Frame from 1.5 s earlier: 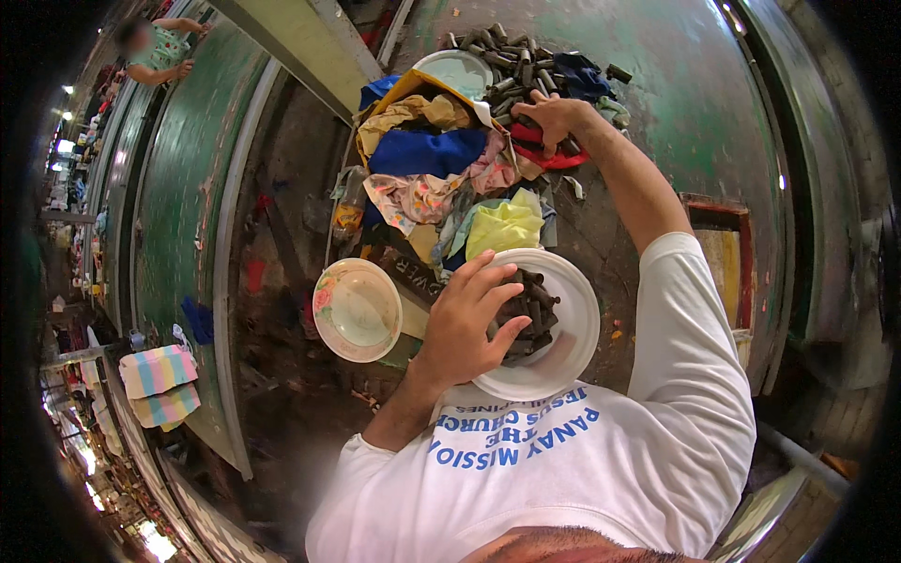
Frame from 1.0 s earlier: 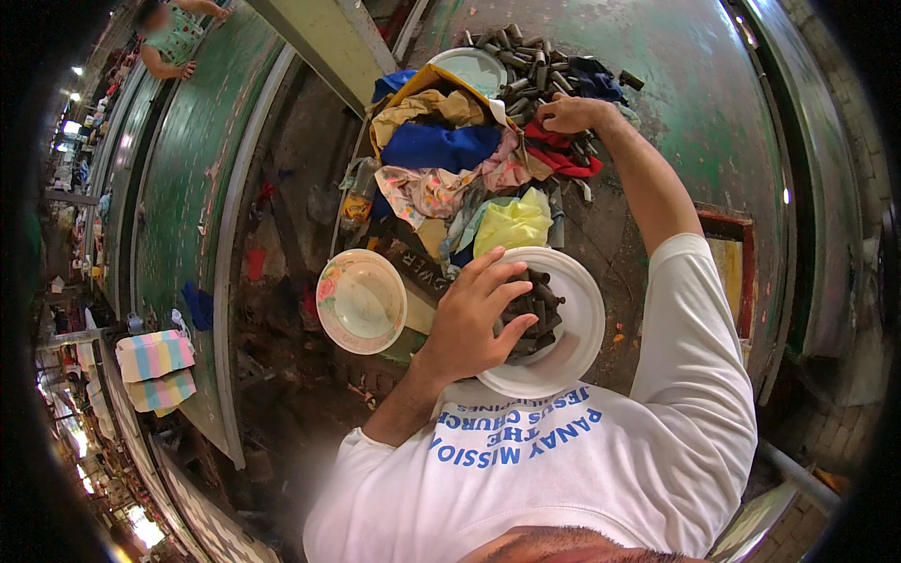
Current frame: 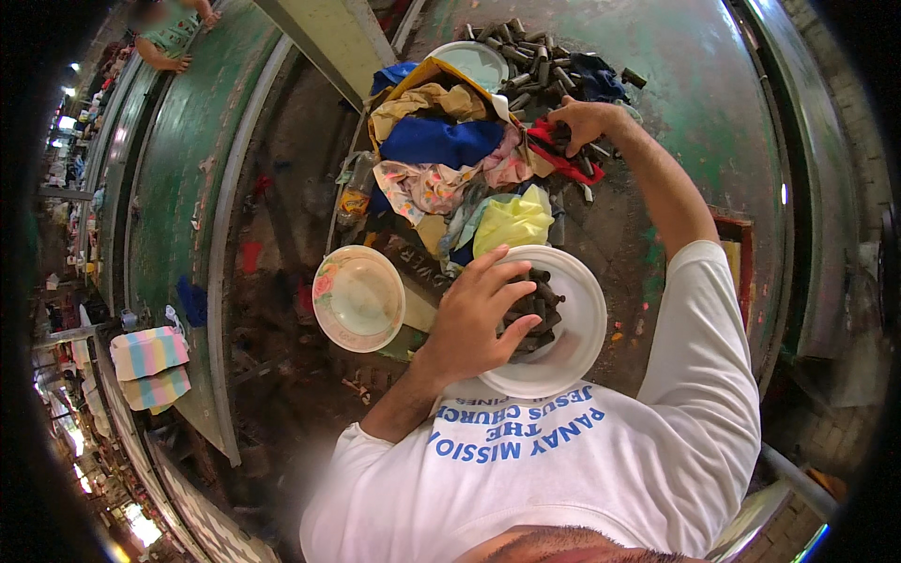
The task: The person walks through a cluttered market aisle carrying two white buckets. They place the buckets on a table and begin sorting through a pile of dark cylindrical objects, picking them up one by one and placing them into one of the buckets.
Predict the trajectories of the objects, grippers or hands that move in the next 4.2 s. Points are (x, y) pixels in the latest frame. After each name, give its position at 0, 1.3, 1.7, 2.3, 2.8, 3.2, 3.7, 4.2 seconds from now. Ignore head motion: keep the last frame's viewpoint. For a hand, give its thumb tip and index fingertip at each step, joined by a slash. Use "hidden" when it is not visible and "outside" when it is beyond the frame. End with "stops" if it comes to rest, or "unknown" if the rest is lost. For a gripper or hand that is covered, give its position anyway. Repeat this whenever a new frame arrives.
red cloth: (559, 153) (543, 124) stops
handful of dark cylinders: (562, 137) (585, 127) (598, 106) (522, 309) hidden hidden hidden hidden
handful of dark cylinders: hidden hidden hidden hidden hidden (572, 153) (597, 147) hidden
left hand: (531, 321)/(530, 288) (534, 318)/(532, 290) (535, 315)/(530, 277) (498, 347)/(475, 247) (509, 331)/(493, 248) (517, 324)/(505, 255) (508, 321)/(493, 244) (484, 323)/(477, 234)
right hand: (572, 161)/(550, 126) (582, 99)/(570, 92) (604, 79)/(591, 74) (535, 316)/(509, 286) (586, 150)/(578, 129) (579, 159)/(570, 138) (587, 164)/(590, 143) (550, 283)/(532, 260)

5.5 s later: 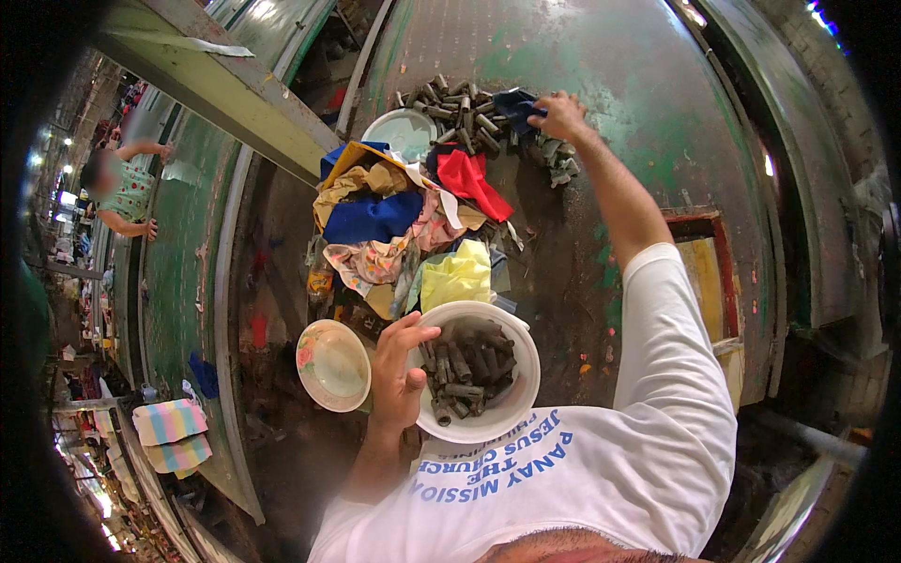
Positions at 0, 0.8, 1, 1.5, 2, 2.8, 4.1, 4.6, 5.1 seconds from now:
dark navy cloth: (518, 108) (576, 168) (550, 264) stops
handful of dark cylinders: hidden hidden hidden hidden (529, 125) (520, 121) (517, 125) (551, 134) hidden
left hand: (424, 376)/(434, 331) (424, 373)/(436, 332) (423, 374)/(435, 333) (418, 375)/(433, 337) (419, 371)/(436, 337) (423, 372)/(437, 337) (424, 374)/(437, 339) (423, 357)/(428, 321) (405, 332)/(404, 311)
right hand: (535, 117)/(537, 108) (579, 129)/(569, 126) (570, 131)/(568, 126) (531, 135)/(557, 123) (507, 152)/(533, 101) (518, 137)/(528, 105) (515, 139)/(523, 114) (532, 136)/(526, 116) (479, 370)/(456, 333)

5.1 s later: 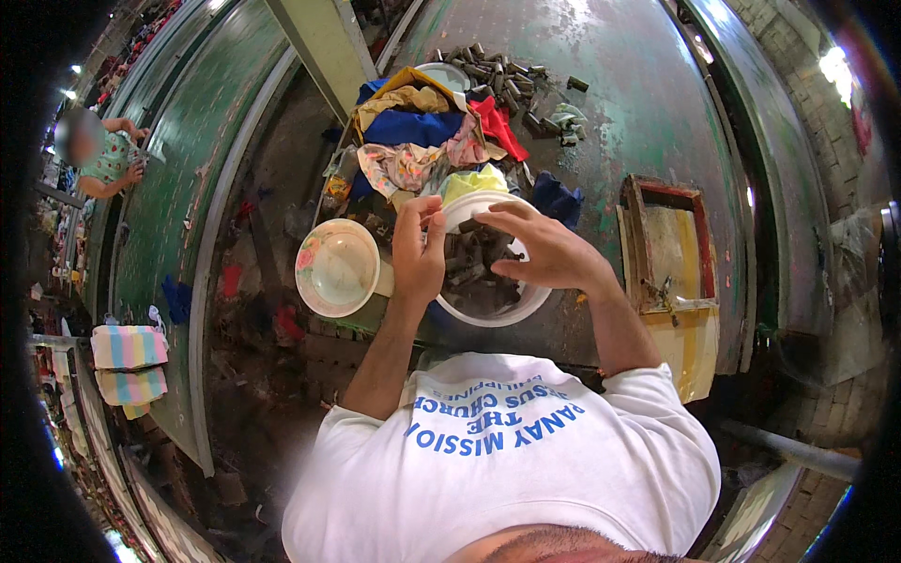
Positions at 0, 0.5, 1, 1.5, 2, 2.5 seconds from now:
white plastic bucket: (490, 259) (490, 255) (481, 259) (499, 302) (477, 325) (251, 384)
left hand: (438, 213)/(437, 199) (433, 210)/(430, 202) (438, 216)/(420, 229) (457, 303)/(431, 294) (418, 343)/(395, 329) (233, 411)/(214, 403)
right hand: (500, 262)/(486, 220) (543, 263)/(552, 238) (533, 263)/(531, 244) (549, 277)/(537, 260) (551, 285)/(532, 263) (278, 338)/(281, 315)

